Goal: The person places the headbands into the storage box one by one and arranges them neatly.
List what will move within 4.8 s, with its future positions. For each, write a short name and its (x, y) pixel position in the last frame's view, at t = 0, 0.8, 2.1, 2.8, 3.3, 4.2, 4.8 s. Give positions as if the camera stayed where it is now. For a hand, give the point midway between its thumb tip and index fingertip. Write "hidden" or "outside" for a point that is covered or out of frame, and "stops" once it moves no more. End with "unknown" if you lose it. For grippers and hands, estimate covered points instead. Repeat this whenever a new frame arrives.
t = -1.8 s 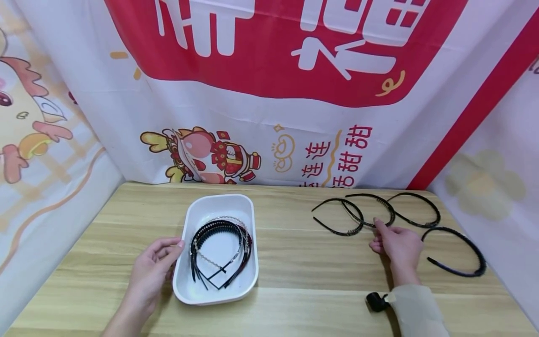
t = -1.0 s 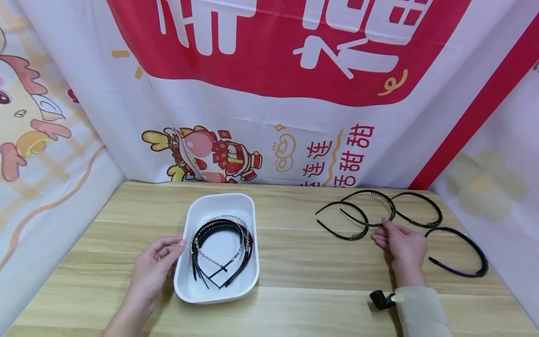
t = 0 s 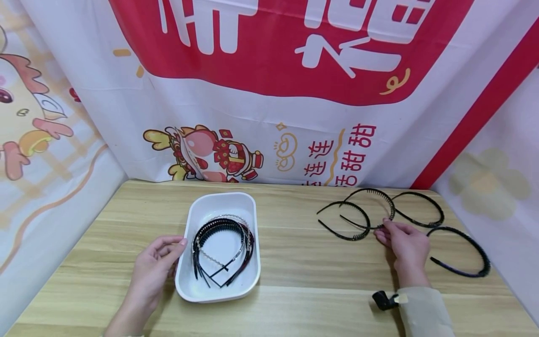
black toothed headband: (369, 208) (366, 205) (351, 204) (342, 204) (335, 206) (325, 208) (317, 208)
right hand: (379, 219) (379, 213) (367, 212) (358, 213) (352, 213) (344, 213) (337, 214)

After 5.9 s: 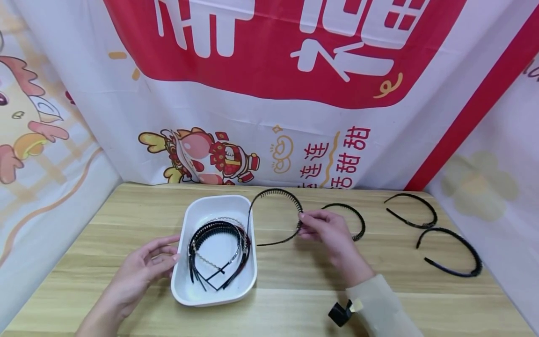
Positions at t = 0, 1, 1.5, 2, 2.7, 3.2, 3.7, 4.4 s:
black toothed headband: (275, 216) (226, 240) (222, 243) (220, 244) (218, 249) stops
right hand: (295, 216) (244, 222) (237, 223) (232, 223) stops

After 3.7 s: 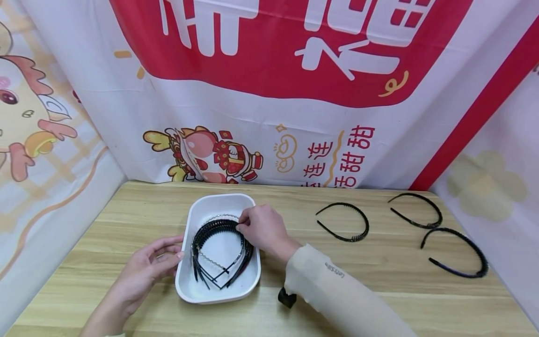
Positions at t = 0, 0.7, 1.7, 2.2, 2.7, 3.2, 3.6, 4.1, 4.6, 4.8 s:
right hand: (234, 226) (232, 223) (236, 221) (253, 223) (281, 226) (296, 229) (311, 231) (331, 231) (347, 231) (352, 231)

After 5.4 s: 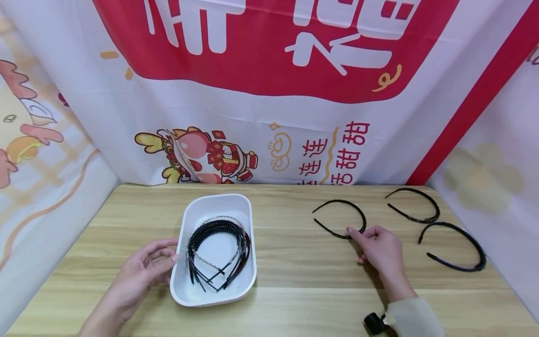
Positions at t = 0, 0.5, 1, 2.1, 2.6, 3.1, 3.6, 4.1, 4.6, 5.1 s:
black toothed headband: (341, 219) (340, 219) (339, 219) (335, 229) (335, 229) (334, 228) (332, 227) stops

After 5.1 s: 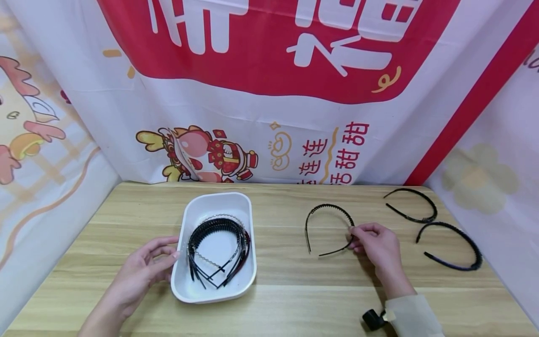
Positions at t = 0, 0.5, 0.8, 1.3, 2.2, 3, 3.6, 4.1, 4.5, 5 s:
black toothed headband: (329, 229) (329, 228) (328, 227) (327, 226) (319, 223) (268, 218) (235, 225) (226, 234) (221, 237) (218, 240)
right hand: (349, 227) (348, 226) (347, 225) (346, 223) (336, 218) (282, 200) (249, 205) (237, 211) (234, 212) (230, 214)

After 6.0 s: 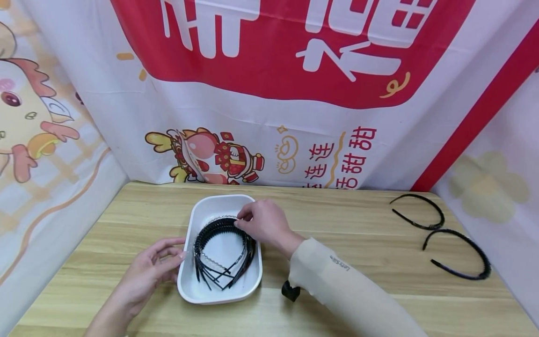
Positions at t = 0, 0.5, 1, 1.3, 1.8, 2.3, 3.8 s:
right hand: (233, 220) (235, 220) (244, 214) (260, 214) (306, 218) (333, 221) (397, 235)

